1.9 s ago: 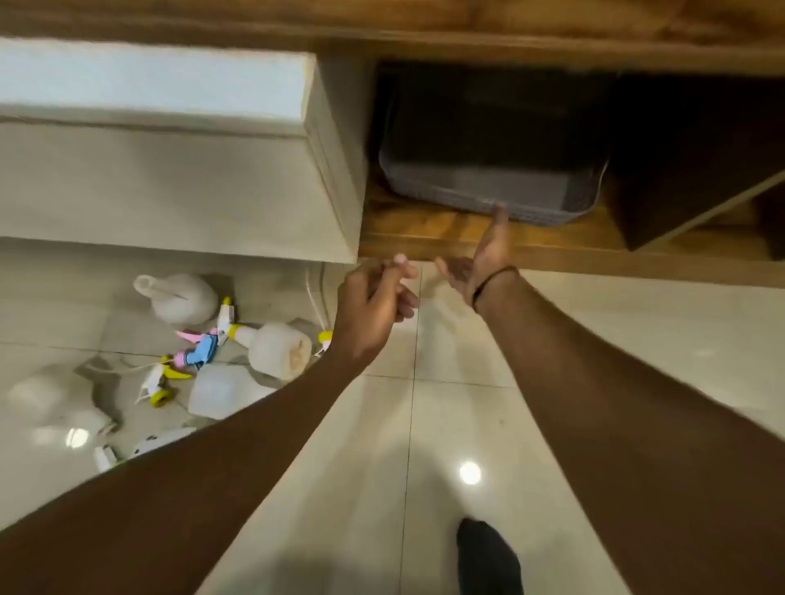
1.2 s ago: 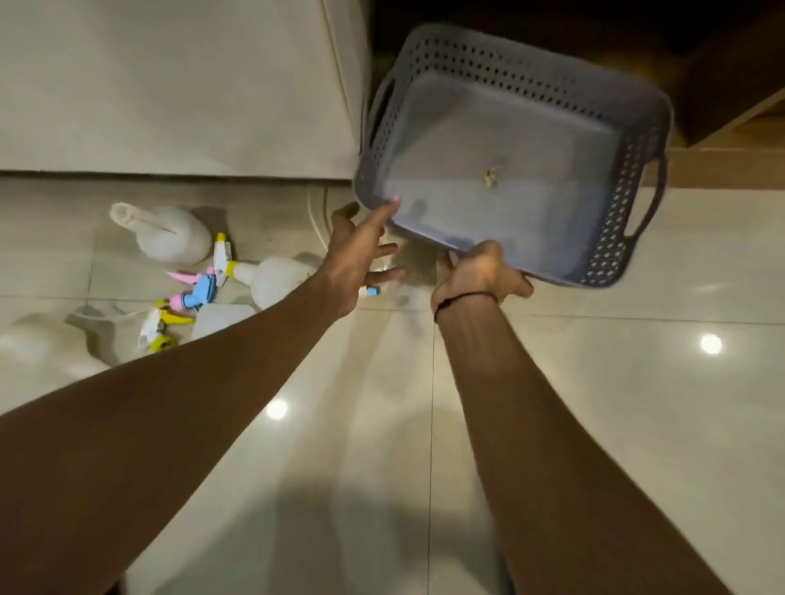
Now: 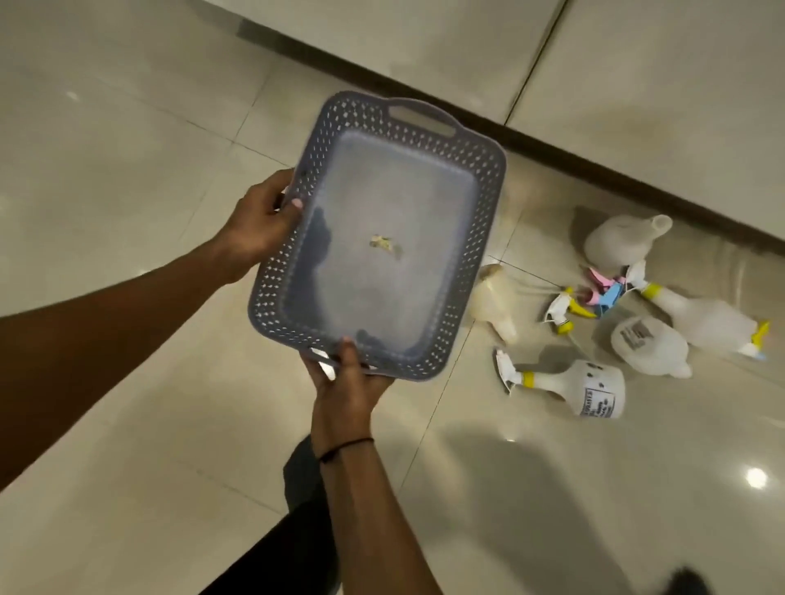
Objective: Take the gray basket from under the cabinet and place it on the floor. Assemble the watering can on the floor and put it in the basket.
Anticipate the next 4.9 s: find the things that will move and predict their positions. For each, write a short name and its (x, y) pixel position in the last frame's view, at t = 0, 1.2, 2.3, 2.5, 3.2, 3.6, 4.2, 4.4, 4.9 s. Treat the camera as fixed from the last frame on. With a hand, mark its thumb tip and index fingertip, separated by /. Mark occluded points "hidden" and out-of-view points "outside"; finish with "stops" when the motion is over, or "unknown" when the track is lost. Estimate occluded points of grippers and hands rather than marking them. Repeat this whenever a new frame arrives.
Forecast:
gray plastic basket: (380, 238) (380, 272) stops
cream translucent bottle: (493, 301) (493, 301) (425, 224) (409, 234) (424, 238) (420, 238) (435, 234) (430, 242) (415, 262)
white spray head with yellow trigger and nozzle: (564, 309) (564, 309) (564, 309) (564, 309) (540, 279) (572, 146) (475, 182) (476, 198) (466, 228)
left hand: (300, 201)/(308, 180) (417, 232)/(396, 202) (426, 269)/(428, 203) (415, 276)/(410, 213) (425, 280)/(421, 219) (421, 281)/(417, 221) (434, 278)/(430, 218) (429, 283)/(427, 226) (407, 301)/(421, 251)
right hand: (335, 338)/(378, 330) (501, 297)/(526, 279) (419, 241)/(437, 230) (511, 268)/(522, 248) (548, 292)/(547, 256) (552, 177)/(563, 163) (459, 219)/(475, 203) (453, 235)/(463, 212) (447, 260)/(443, 238)

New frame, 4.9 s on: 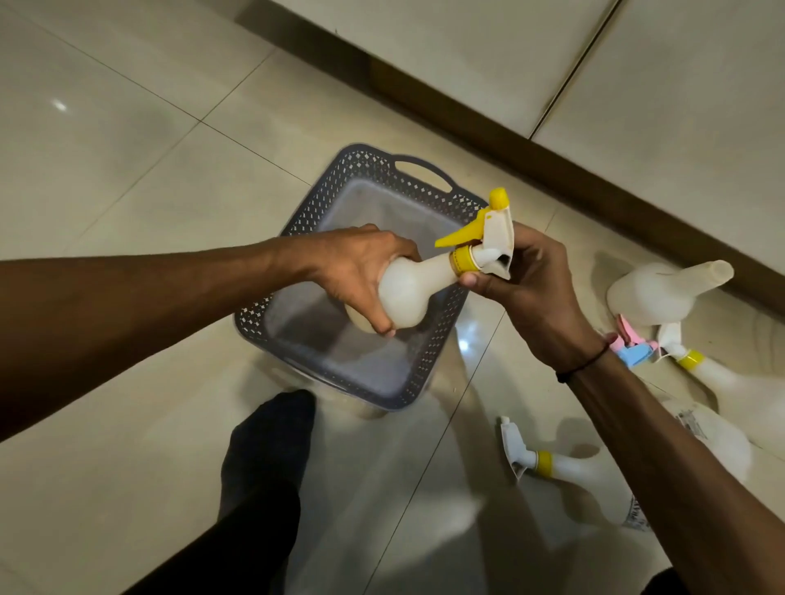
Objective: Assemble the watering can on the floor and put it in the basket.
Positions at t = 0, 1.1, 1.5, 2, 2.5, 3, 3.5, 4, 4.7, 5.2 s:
cream translucent bottle: (405, 290) (416, 217) (423, 221) (423, 216) (413, 223) (417, 229) (377, 211) (369, 195) (381, 187) (381, 187)
white spray head with yellow trigger and nozzle: (489, 234) (542, 204) (552, 206) (552, 205) (543, 205) (549, 215) (397, 136) (366, 126) stops
plain white translucent bottle: (656, 294) (656, 294) (656, 294) (656, 294) (656, 294) (656, 294) (656, 294) (656, 294) (656, 294) (672, 298)
left hand: (393, 331)/(418, 270) (399, 204)/(399, 210) (403, 231)/(408, 215) (381, 169)/(402, 183) (391, 192)/(406, 210) (385, 224)/(404, 197) (354, 225)/(356, 210) (357, 213)/(359, 213) (538, 267)/(534, 273) (589, 293)/(592, 279)
right hand: (459, 276)/(457, 245) (493, 224)/(493, 221) (504, 225)/(501, 223) (505, 227)/(503, 218) (498, 228)/(494, 215) (499, 236)/(497, 220) (385, 175)/(410, 155) (375, 201)/(419, 138) (579, 274)/(607, 259) (678, 281)/(703, 271)

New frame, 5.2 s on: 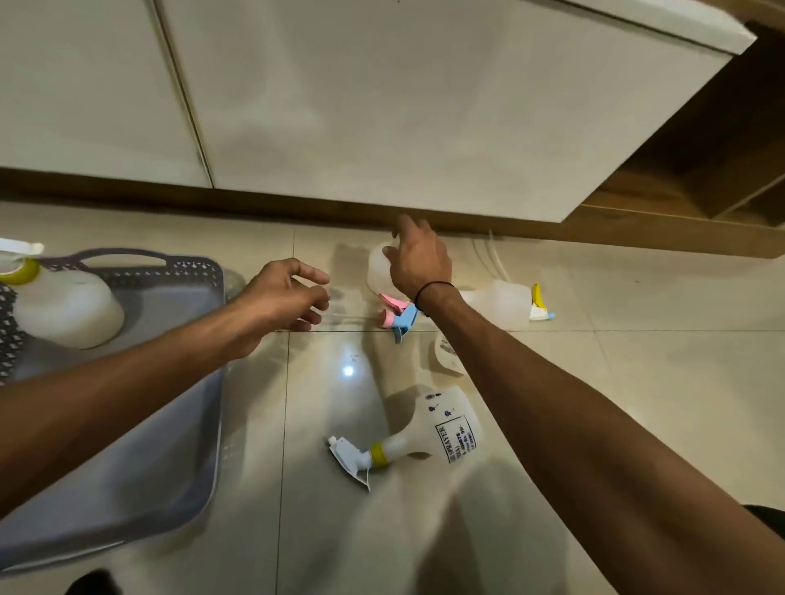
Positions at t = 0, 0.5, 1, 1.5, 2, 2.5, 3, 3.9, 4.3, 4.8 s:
plain white translucent bottle: (388, 265) (292, 265) (176, 306) (101, 358) (103, 370) (151, 359) (153, 354) (111, 335) (112, 291) (122, 333)
blue and pink spray head: (399, 317) (399, 317) (361, 304) (314, 288) (246, 315) (232, 332) (242, 349) (238, 324) (251, 313) (244, 317)
left hand: (324, 294)/(323, 281) (308, 311)/(272, 238) (177, 362)/(171, 271) (84, 423)/(81, 323) (84, 436)/(81, 334) (129, 422)/(132, 322) (128, 412)/(115, 311) outside/(46, 324) (17, 350)/(52, 288) (33, 303)/(116, 338)
right hand: (388, 249)/(400, 234) (341, 264)/(356, 238) (390, 321)/(377, 317) (333, 290)/(306, 292) (234, 330)/(225, 304) (197, 357)/(209, 328) (192, 323)/(216, 317) (190, 346)/(202, 326) (197, 321)/(215, 314) (200, 352)/(206, 322)

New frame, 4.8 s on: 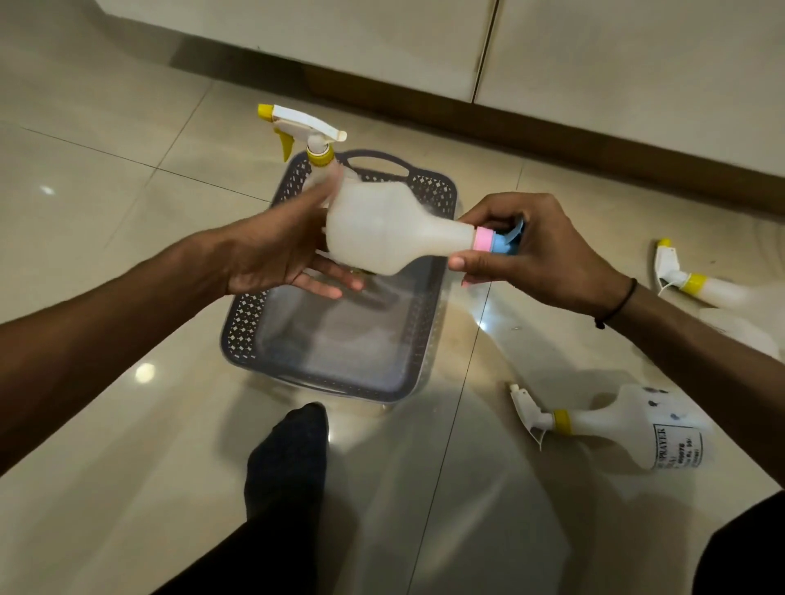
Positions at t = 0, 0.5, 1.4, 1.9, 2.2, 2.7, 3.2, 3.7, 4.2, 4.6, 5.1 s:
plain white translucent bottle: (384, 228) (390, 229) (400, 245) (398, 253) (397, 244) (393, 210) stops
blue and pink spray head: (499, 240) (507, 249) (531, 276) (518, 287) (484, 224) (386, 146) (401, 152) stops
printed spray bottle with white trigger: (633, 426) (633, 426) (633, 426) (633, 426) (633, 426) (633, 426) (633, 426) (607, 367) (482, 276) (397, 294) (329, 264)
left hand: (349, 182)/(377, 231) (354, 246)/(375, 192) (361, 285)/(377, 209) (380, 293)/(376, 214) (391, 302)/(361, 217) (384, 281)/(359, 232) (406, 275)/(388, 251) (506, 309)/(505, 270) (478, 340)/(468, 267) (388, 341)/(406, 271) (371, 305)/(311, 247)
right hand: (458, 262)/(459, 236) (467, 257)/(462, 241) (480, 247)/(472, 264) (461, 255)/(454, 279) (447, 240)/(475, 234) (381, 166)/(396, 126) (542, 289)/(568, 275) (563, 320)/(575, 320) (528, 142)/(534, 152) (364, 184)/(366, 202) (303, 199)/(332, 206)

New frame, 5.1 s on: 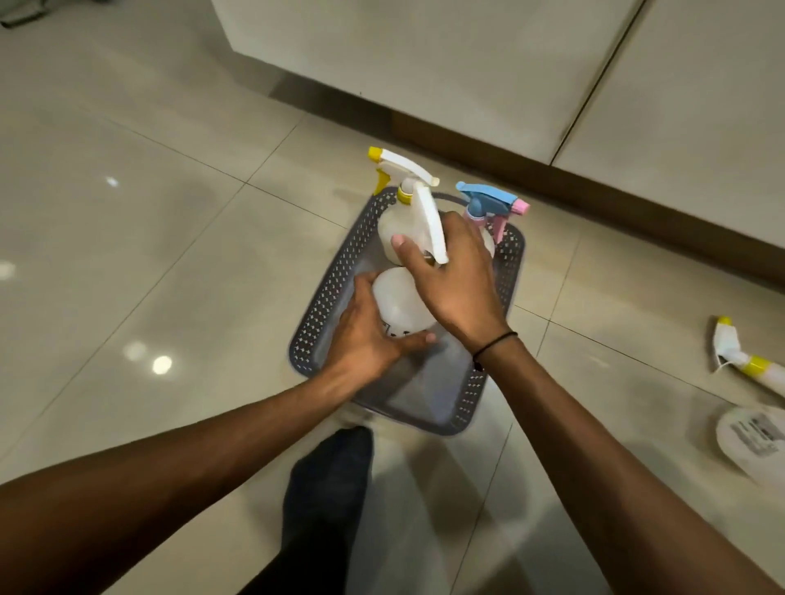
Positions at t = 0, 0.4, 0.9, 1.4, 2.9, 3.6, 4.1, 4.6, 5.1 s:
printed spray bottle with white trigger: (404, 294) (376, 272) stops
white bottle with barcode label: (754, 444) (754, 444) (754, 444) (754, 444) (545, 337) (526, 363) (535, 350) (538, 333) (512, 320)
spray bottle with yellow collar and stained base: (763, 371) (763, 371) (763, 371) (763, 371) (752, 379) (623, 350) (599, 360) stops
left hand: (440, 339)/(388, 276) (383, 303)/(340, 270) (447, 309)/(437, 320) (604, 341)/(592, 343) (637, 362)/(604, 332) (615, 387)/(561, 354) (632, 378)/(583, 342) (640, 369)/(586, 320) (577, 376)/(560, 300)
right hand: (402, 234)/(422, 244) (372, 243)/(384, 231) (433, 277)/(452, 249) (685, 350)/(708, 337) (710, 408)/(761, 368) (586, 347)/(632, 339) outside outside outside/(782, 280)

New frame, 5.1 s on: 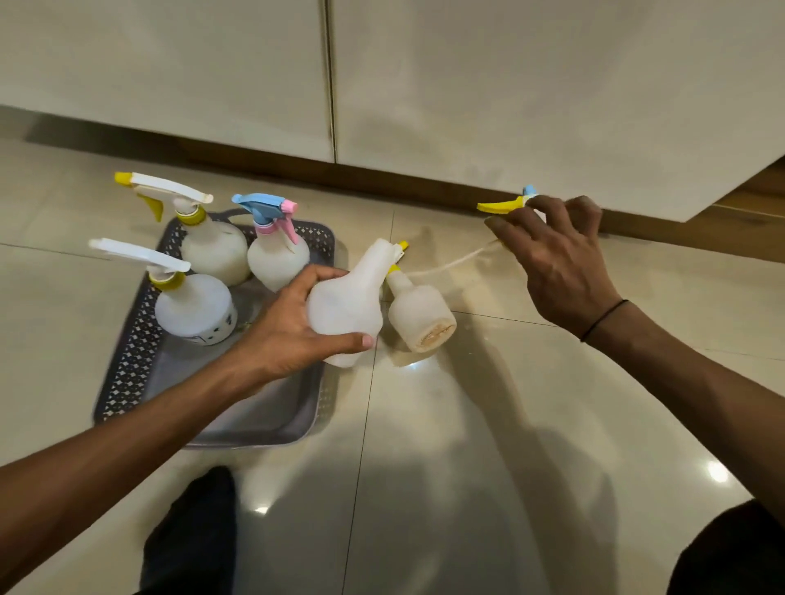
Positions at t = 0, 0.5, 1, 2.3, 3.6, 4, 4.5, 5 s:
white bottle with barcode label: (348, 309) (280, 316) (269, 312) (286, 318) (277, 293) (271, 295) (269, 288) (278, 296)
spray head with yellow trigger and blue nozzle: (518, 205) (437, 207) (375, 217) (317, 299) (347, 289) (343, 283) stops
left hand: (372, 342)/(348, 279) (279, 361)/(281, 287) (269, 358)/(268, 283) (275, 365)/(282, 285) (255, 334)/(255, 261) (229, 261)/(266, 296) (239, 318)/(244, 246) (221, 248)/(268, 268)
right hand: (540, 241)/(505, 218) (487, 232)/(445, 209) (423, 239)/(393, 217) (320, 307)/(342, 306) (353, 295)/(356, 290) (342, 292)/(352, 275) (348, 283)/(357, 284) (352, 287)/(357, 276)

